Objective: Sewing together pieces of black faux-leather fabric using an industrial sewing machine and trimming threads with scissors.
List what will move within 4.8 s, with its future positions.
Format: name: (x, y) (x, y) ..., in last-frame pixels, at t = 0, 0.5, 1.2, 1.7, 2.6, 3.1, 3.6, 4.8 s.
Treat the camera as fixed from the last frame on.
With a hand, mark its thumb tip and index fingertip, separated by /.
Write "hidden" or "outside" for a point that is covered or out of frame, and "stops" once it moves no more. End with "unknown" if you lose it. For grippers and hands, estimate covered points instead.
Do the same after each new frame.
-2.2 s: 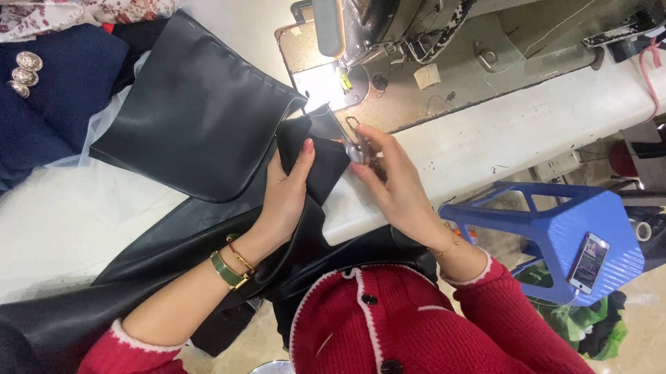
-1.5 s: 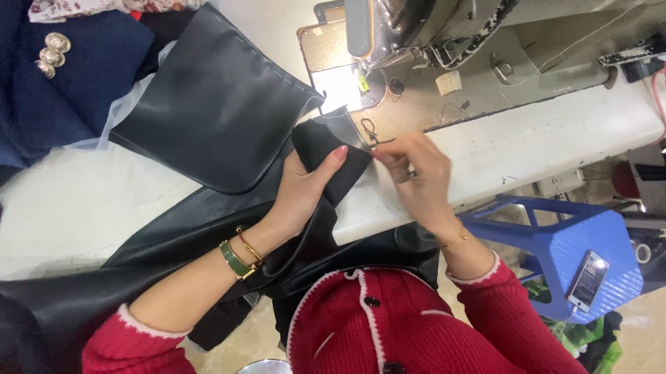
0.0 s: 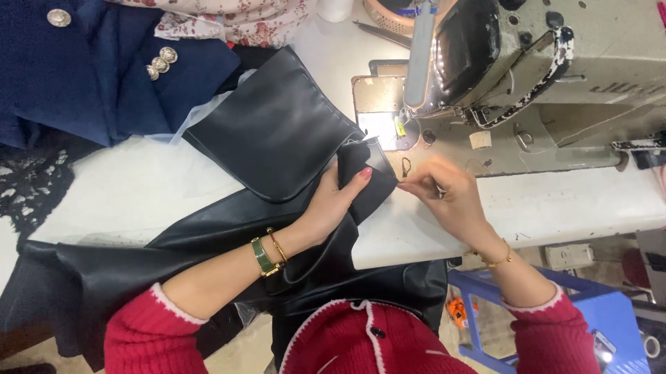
large black faux-leather garment panel: (213, 237) (227, 228) (236, 227) (240, 229) (239, 229) (240, 229) (237, 226) (214, 248)
small black faux-leather stitched strip: (369, 179) (373, 185) (373, 182) (370, 184) (371, 183) (370, 181) (393, 199) (396, 154)
metal thread snips: (439, 191) hidden hidden (419, 197) hidden hidden hidden (458, 212)
left hand: (376, 161)/(364, 149) (380, 186)/(382, 177) (409, 283)/(419, 235) (395, 266)/(413, 238) (395, 265)/(413, 237) (394, 260)/(402, 212) (369, 208)/(379, 192) (406, 178)/(406, 174)
right hand: (401, 187)/(404, 181) (404, 222)/(395, 225) (462, 157)/(503, 124) (418, 202)/(415, 189) (433, 184)/(426, 169) (405, 195)/(400, 186) (407, 196)/(408, 194) (428, 222)/(430, 176)

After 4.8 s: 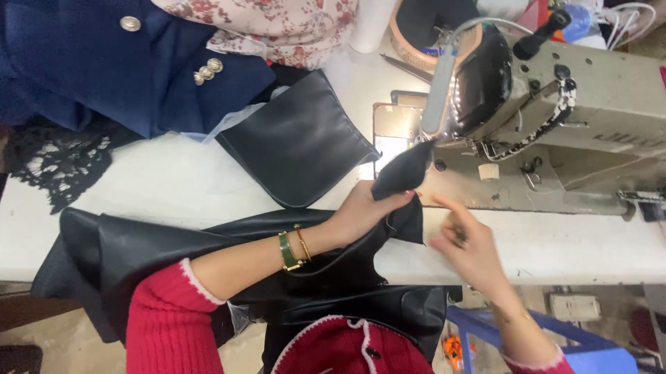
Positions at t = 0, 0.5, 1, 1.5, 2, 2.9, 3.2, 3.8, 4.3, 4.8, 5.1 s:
large black faux-leather garment panel: (224, 237) (290, 272) (295, 264) (297, 268) (296, 265) (291, 272) (299, 263) (246, 222) (259, 222) stops
small black faux-leather stitched strip: (404, 171) (386, 158) (379, 157) (379, 159) (382, 165) (401, 179) (407, 200) (421, 225) (399, 206) (401, 209) (439, 214)
metal thread snips: (458, 235) (449, 214) (417, 198) (447, 211) (448, 219) (491, 225) (462, 256) (647, 244) (498, 192) (509, 197) (509, 197)
left hand: (410, 194)/(411, 192) (404, 185)/(398, 192) (404, 181)/(398, 192) (395, 183)/(392, 195) (396, 185)/(393, 198) (402, 199)/(407, 200) (423, 225)/(433, 210) (380, 219)/(400, 215) (410, 306)/(414, 264) (410, 312)/(415, 274) (407, 302)/(416, 273)
right hand: (428, 241)/(434, 198) (424, 203)/(428, 215) (410, 210)/(420, 182) (426, 202)/(449, 176) (421, 198)/(422, 199) (491, 202)/(484, 203) (451, 225)/(445, 225) outside/(655, 257) (484, 196)/(499, 177) (411, 184)/(412, 178) (529, 158)/(521, 168)

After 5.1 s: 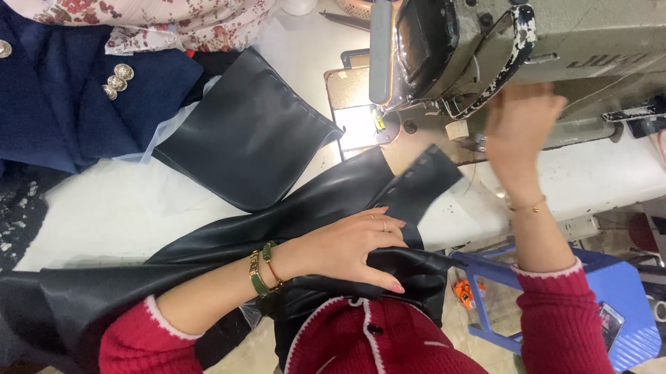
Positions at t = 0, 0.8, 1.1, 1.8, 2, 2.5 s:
large black faux-leather garment panel: (229, 241) (224, 250) (260, 267) (221, 281) (182, 236) (200, 230)
left hand: (398, 291)/(405, 253) (391, 330)/(400, 281) (227, 247)/(194, 212) outside outside (226, 100)/(219, 119)
right hand: (507, 99)/(500, 112) (351, 246)/(317, 218) (344, 245)/(321, 219) (351, 234)/(325, 213) (350, 213)/(327, 192) (354, 205)/(336, 180)

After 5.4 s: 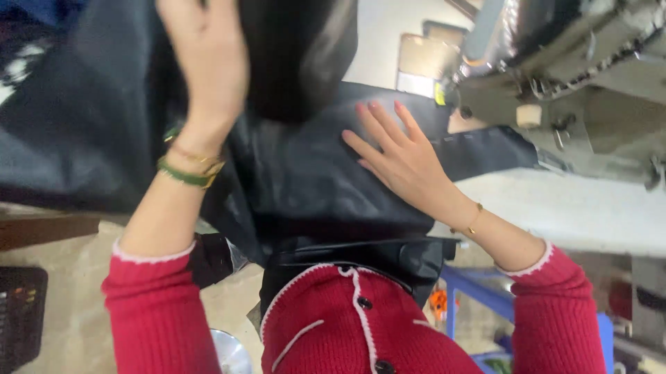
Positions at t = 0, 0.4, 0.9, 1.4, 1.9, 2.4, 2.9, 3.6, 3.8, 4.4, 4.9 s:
large black faux-leather garment panel: (250, 177) (201, 146) stops
rounded black faux-leather pocket piece: (297, 52) (300, 137) (311, 108) stops
small black faux-leather stitched strip: (484, 151) (450, 153) (449, 161) (459, 165) (460, 162) (453, 166) (445, 164) (442, 164) (431, 153) (393, 120) (395, 124)
left hand: outside (290, 62)/(279, 55) (404, 149)/(406, 133) (422, 145)/(420, 143) (434, 151)/(434, 141) (432, 159)/(438, 154) (392, 169)/(395, 165) (405, 206)/(410, 201) (398, 196)/(399, 196) (362, 176)/(361, 175) (368, 181)/(368, 176)
right hand: (361, 158)/(350, 136) (473, 140)/(463, 118) (448, 149)/(446, 134) (432, 153)/(430, 149) (441, 147)/(440, 139) (437, 152)/(436, 143) (472, 139)/(471, 126) (438, 119)/(439, 115) (421, 108)/(419, 99) (403, 178)/(403, 156) (401, 189)/(398, 183)

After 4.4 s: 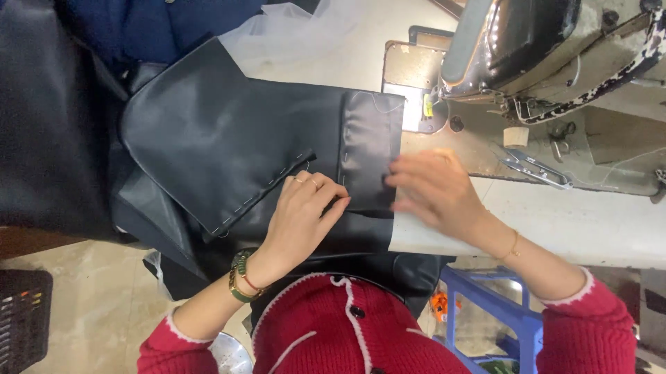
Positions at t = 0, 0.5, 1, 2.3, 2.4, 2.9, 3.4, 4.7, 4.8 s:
rounded black faux-leather pocket piece: (213, 135) (213, 135) (207, 138) (282, 163) (282, 155) (272, 133) (268, 137) (274, 140) (275, 140)
left hand: (343, 201)/(342, 200) (350, 206)/(350, 201) (242, 211)/(257, 192) (343, 110)/(342, 108) (339, 101)/(336, 99) (334, 203)/(334, 174) (329, 199)/(331, 184) (331, 194)/(330, 193) (330, 201)/(331, 198)
right hand: (386, 203)/(386, 180) (387, 210)/(383, 205) (383, 216)/(373, 205) (376, 202)/(372, 193) (368, 189)/(365, 180) (350, 193)/(343, 182) (346, 185)/(338, 180) (349, 193)/(341, 184) (352, 189)/(346, 179)

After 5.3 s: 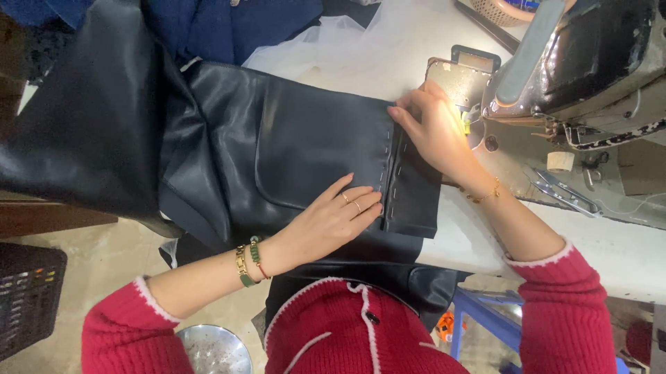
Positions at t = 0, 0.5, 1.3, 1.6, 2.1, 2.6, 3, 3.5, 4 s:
large black faux-leather garment panel: (203, 156) (203, 156) (203, 156) (214, 154) (216, 148) (217, 145) stops
small black faux-leather stitched strip: (414, 179) (416, 176) (420, 159) stops
left hand: (366, 219)/(378, 208) (371, 221)/(380, 207) (369, 230)/(379, 213) (379, 224)/(378, 214) (377, 213)/(382, 196) (378, 213)/(390, 179) (378, 211)/(398, 183) (378, 218)/(394, 183) (379, 218)/(396, 181)
right hand: (394, 112)/(401, 111) (397, 108)/(405, 99) (407, 204)/(407, 184) (403, 222)/(399, 202) (410, 209)/(408, 196) (403, 213)/(401, 211) (404, 214)/(399, 208) (396, 214)/(391, 210) (404, 217)/(397, 212)

